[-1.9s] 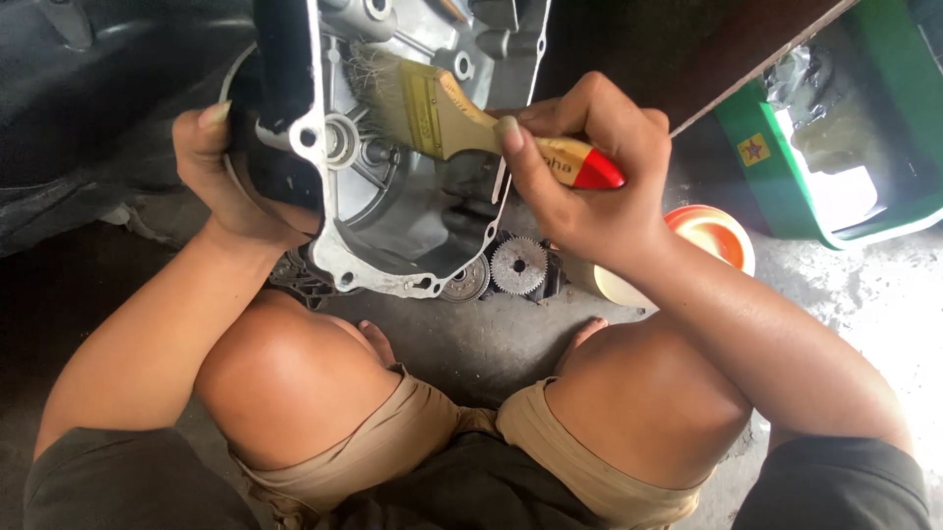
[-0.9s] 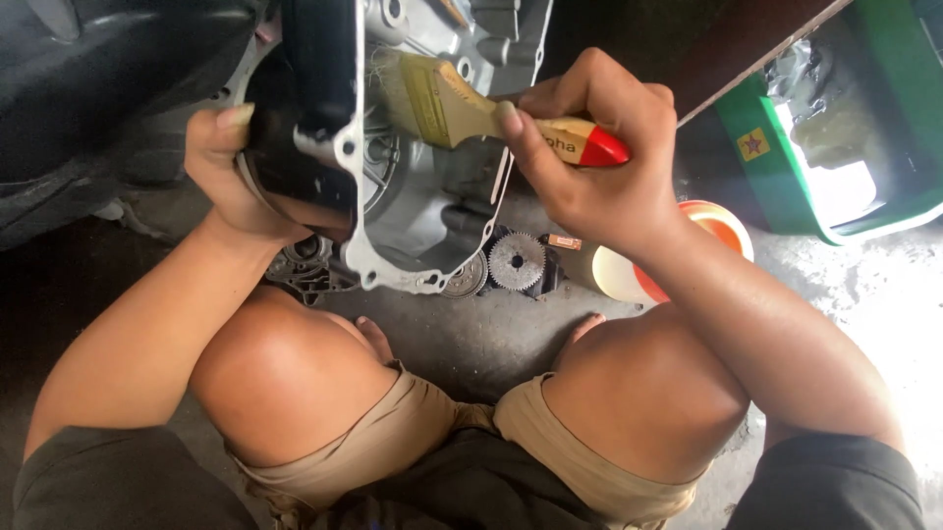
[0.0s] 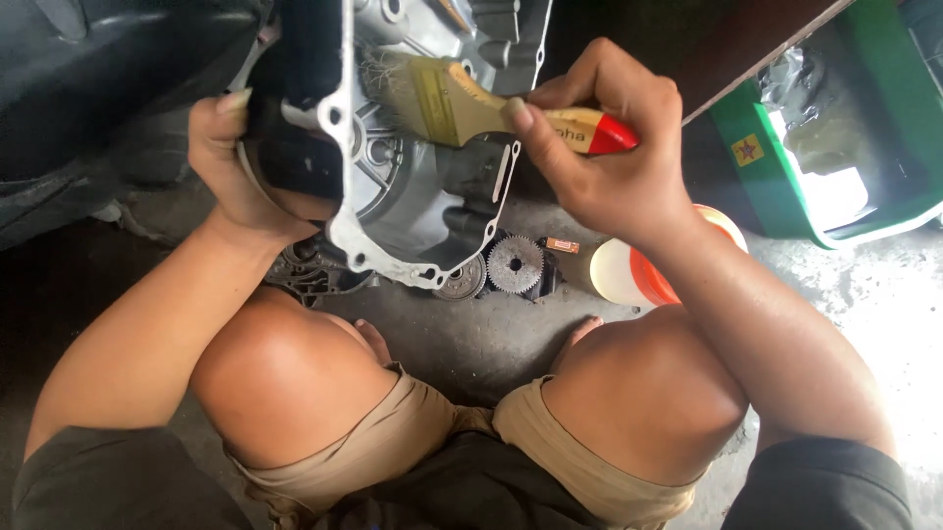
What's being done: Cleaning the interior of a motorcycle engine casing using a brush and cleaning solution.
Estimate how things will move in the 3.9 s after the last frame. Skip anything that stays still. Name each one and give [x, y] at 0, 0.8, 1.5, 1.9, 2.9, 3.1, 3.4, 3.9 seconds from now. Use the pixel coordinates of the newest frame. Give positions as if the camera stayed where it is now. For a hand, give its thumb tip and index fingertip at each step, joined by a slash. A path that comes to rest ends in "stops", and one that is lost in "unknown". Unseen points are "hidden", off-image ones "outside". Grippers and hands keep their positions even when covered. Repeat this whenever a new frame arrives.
black and silver engine casing: [390, 135] [398, 134] [392, 125] [426, 148] [446, 275] [448, 270] [463, 267] [468, 242]
paintbrush with red-tipped handle: [494, 113] [496, 118] [532, 140] [570, 149] [571, 178] [576, 184] [568, 200] [579, 193]
left hand: [241, 98]/[326, 81] [263, 107]/[355, 79] [259, 102]/[356, 84] [334, 123]/[369, 149] [458, 268]/[438, 217] [455, 278]/[439, 214] [457, 302]/[451, 214] [452, 267]/[448, 180]
right hand: [516, 102]/[555, 119] [509, 109]/[546, 132] [543, 121]/[578, 133] [580, 112]/[594, 100] [557, 190]/[561, 193] [560, 204]/[568, 201] [554, 221]/[556, 212] [542, 250]/[550, 180]

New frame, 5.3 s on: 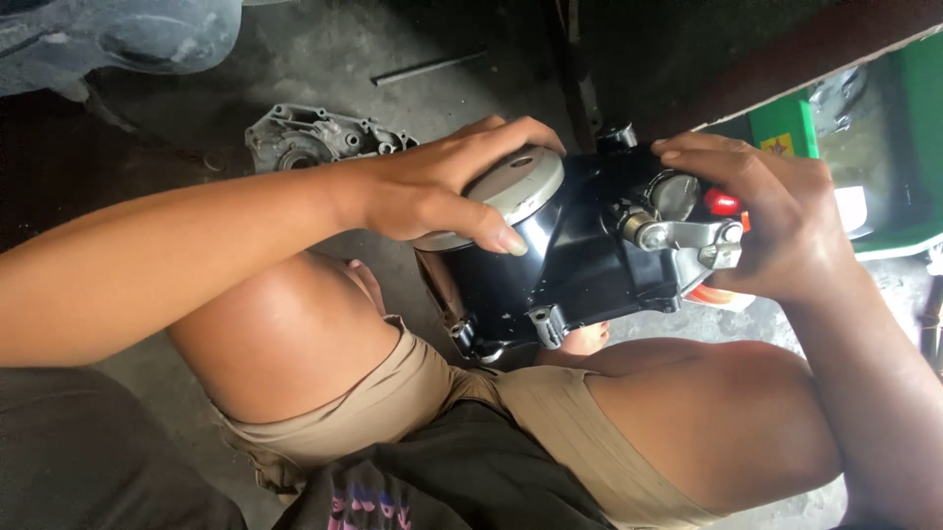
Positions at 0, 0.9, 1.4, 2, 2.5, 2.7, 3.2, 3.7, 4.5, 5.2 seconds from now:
black and silver engine casing: [567, 247] [586, 257] [619, 286] [633, 295] [631, 285] [612, 275] [560, 233] [553, 200] [550, 196] [564, 169]
paintbrush with red-tipped handle: [722, 203] [764, 201] [797, 225] [804, 228] [800, 223] [789, 205] [740, 195] [739, 183] [738, 165] [734, 168]
left hand: [511, 239]/[558, 158] [504, 233]/[567, 151] [467, 368]/[598, 183] [486, 366]/[605, 203] [488, 357]/[606, 198] [481, 323]/[601, 170] [473, 208]/[581, 143] [473, 155]/[570, 105] [479, 70]/[559, 89] [508, 47]/[533, 47]
right hand: [692, 226]/[676, 159] [688, 215]/[731, 167] [741, 253]/[750, 183] [744, 253]/[770, 196] [751, 273]/[759, 186] [735, 240]/[748, 168] [702, 190]/[691, 150] [714, 199]/[694, 132] [676, 168]/[710, 99] [666, 135]/[723, 111]

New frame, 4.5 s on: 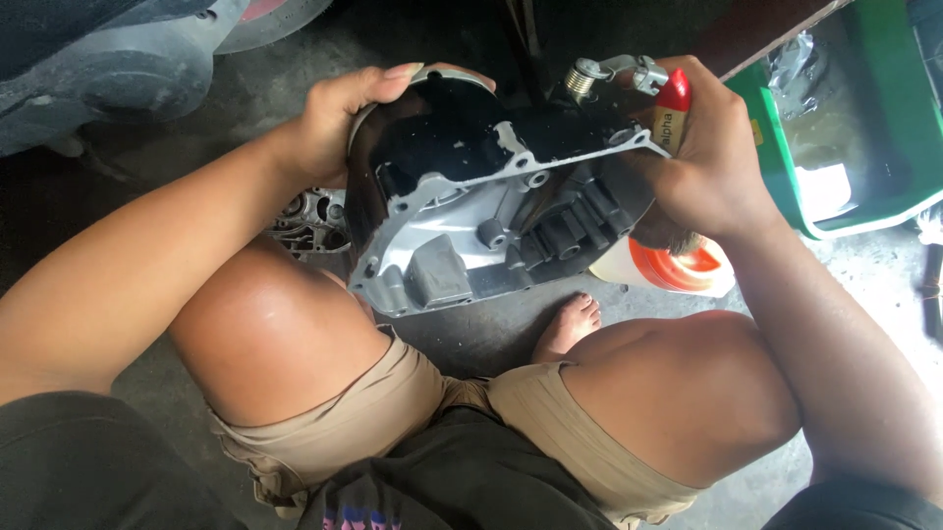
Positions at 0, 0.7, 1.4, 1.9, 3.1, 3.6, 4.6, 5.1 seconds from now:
black and silver engine casing: [494, 191] [512, 167] [536, 147] [516, 137] [466, 161] [470, 144] [462, 145] [464, 132]
paintbrush with red-tipped handle: [667, 144] [672, 149] [700, 163] [661, 170] [629, 189] [649, 179] [661, 163] [645, 157]
left hand: [400, 79]/[487, 91] [434, 58]/[469, 57] [427, 124]/[458, 25] [422, 92]/[446, 9] [404, 150]/[416, 79] [383, 137]/[409, 34] [384, 177]/[413, 26] [401, 171]/[422, 33]
right hand: [613, 154]/[633, 86] [605, 126]/[653, 97] [657, 100]/[688, 88] [623, 106]/[643, 89] [562, 175]/[572, 133] [602, 151]/[593, 110] [614, 127]/[599, 94] [567, 149]/[608, 120]

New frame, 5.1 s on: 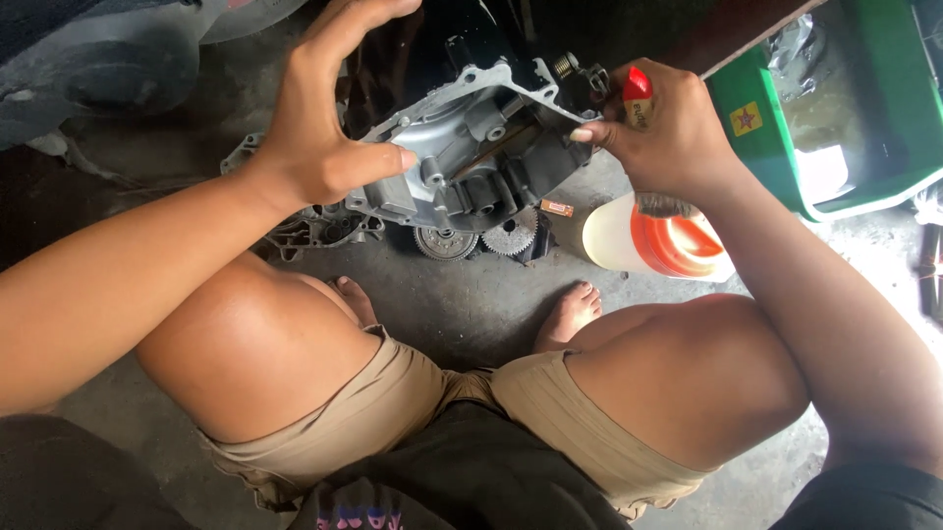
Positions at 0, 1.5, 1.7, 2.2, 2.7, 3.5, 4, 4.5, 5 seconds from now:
black and silver engine casing: [464, 118] [462, 134] [464, 126] [465, 113] [462, 128] [459, 135] [464, 158] stops
paintbrush with red-tipped handle: [648, 140] [648, 152] [651, 150] [636, 150] [621, 151] [618, 125] [604, 137] [594, 140] [591, 126]
left hand: [402, 158]/[421, 11] [410, 154]/[428, 22] [408, 165]/[433, 28] [417, 162]/[438, 22] [418, 178]/[446, 48] [419, 158]/[436, 34] [438, 176]/[465, 70] [442, 169]/[470, 80] [438, 174]/[471, 79]
right hand: [569, 134]/[610, 103] [570, 154]/[571, 97] [575, 166]/[588, 74] [570, 148]/[590, 132] [558, 181]/[598, 156] [544, 164]/[560, 71] [511, 164]/[514, 93] [525, 150]/[506, 99] [515, 147]/[511, 113]

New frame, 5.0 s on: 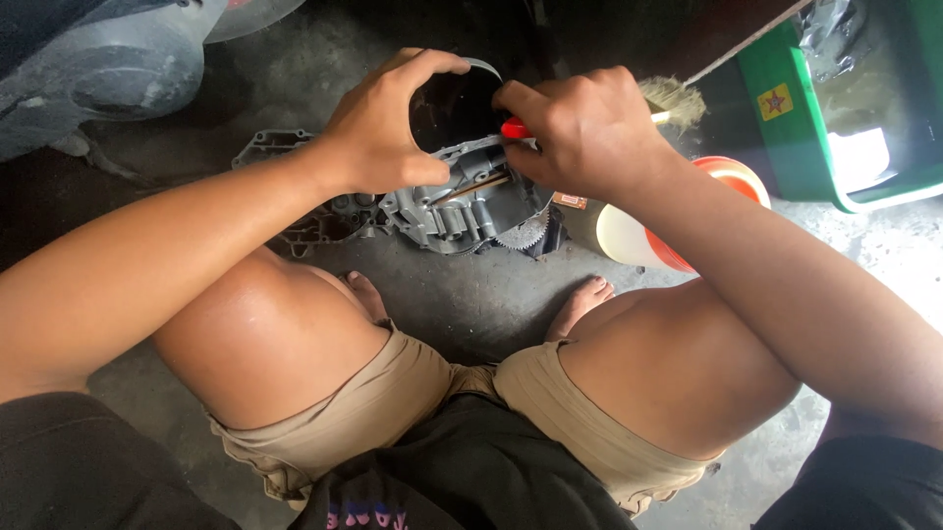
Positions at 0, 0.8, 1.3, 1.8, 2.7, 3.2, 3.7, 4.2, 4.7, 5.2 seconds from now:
black and silver engine casing: [464, 159] [473, 149] [477, 133] [489, 112] [429, 85] [433, 68] [421, 55] [403, 46] stops
paintbrush with red-tipped handle: [597, 116] [598, 108] [565, 92] [649, 39] [728, 37] [462, 63] outside outside outside [430, 14]
left hand: [436, 171]/[468, 70] [456, 154]/[477, 45] [442, 115]/[460, 5] [423, 138]/outside [365, 109]/[356, 122] [370, 103]/outside [358, 88]/outside [341, 84]/[320, 85] [338, 86]/[339, 102] [326, 92]/[342, 110]
right hand: [518, 141]/[512, 105] [510, 131]/[535, 102] [535, 109]/[539, 67] [578, 46]/[604, 27] outside [449, 108]/[470, 57] [530, 36]/outside [515, 50]/[480, 4] [508, 63]/[489, 43] [503, 73]/[450, 30]

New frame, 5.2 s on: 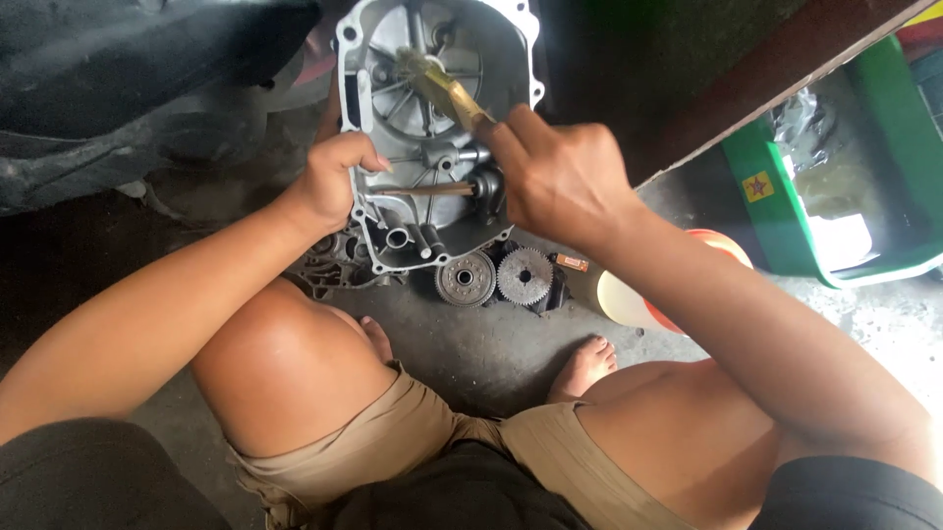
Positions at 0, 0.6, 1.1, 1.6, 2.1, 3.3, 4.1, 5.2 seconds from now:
black and silver engine casing: [433, 130] [445, 136] [449, 136] [445, 136] [447, 135] [437, 125] [459, 138] [457, 138]
paintbrush with red-tipped handle: [466, 107] [475, 98] [472, 105] [484, 87] [474, 98] [478, 112] [473, 115] [495, 88]
left hand: [368, 159]/[380, 174] [388, 159]/[385, 175] [395, 152]/[393, 86] [397, 153]/[390, 54] [399, 164]/[396, 71] [394, 158]/[385, 102] [403, 167]/[399, 53] [406, 163]/[404, 53]
right hand: [521, 154]/[481, 120] [532, 147]/[501, 115] [520, 153]/[474, 99] [539, 139]/[500, 102] [519, 137]/[479, 90] [518, 183]/[503, 159] [495, 155]/[492, 122] [522, 126]/[511, 108]

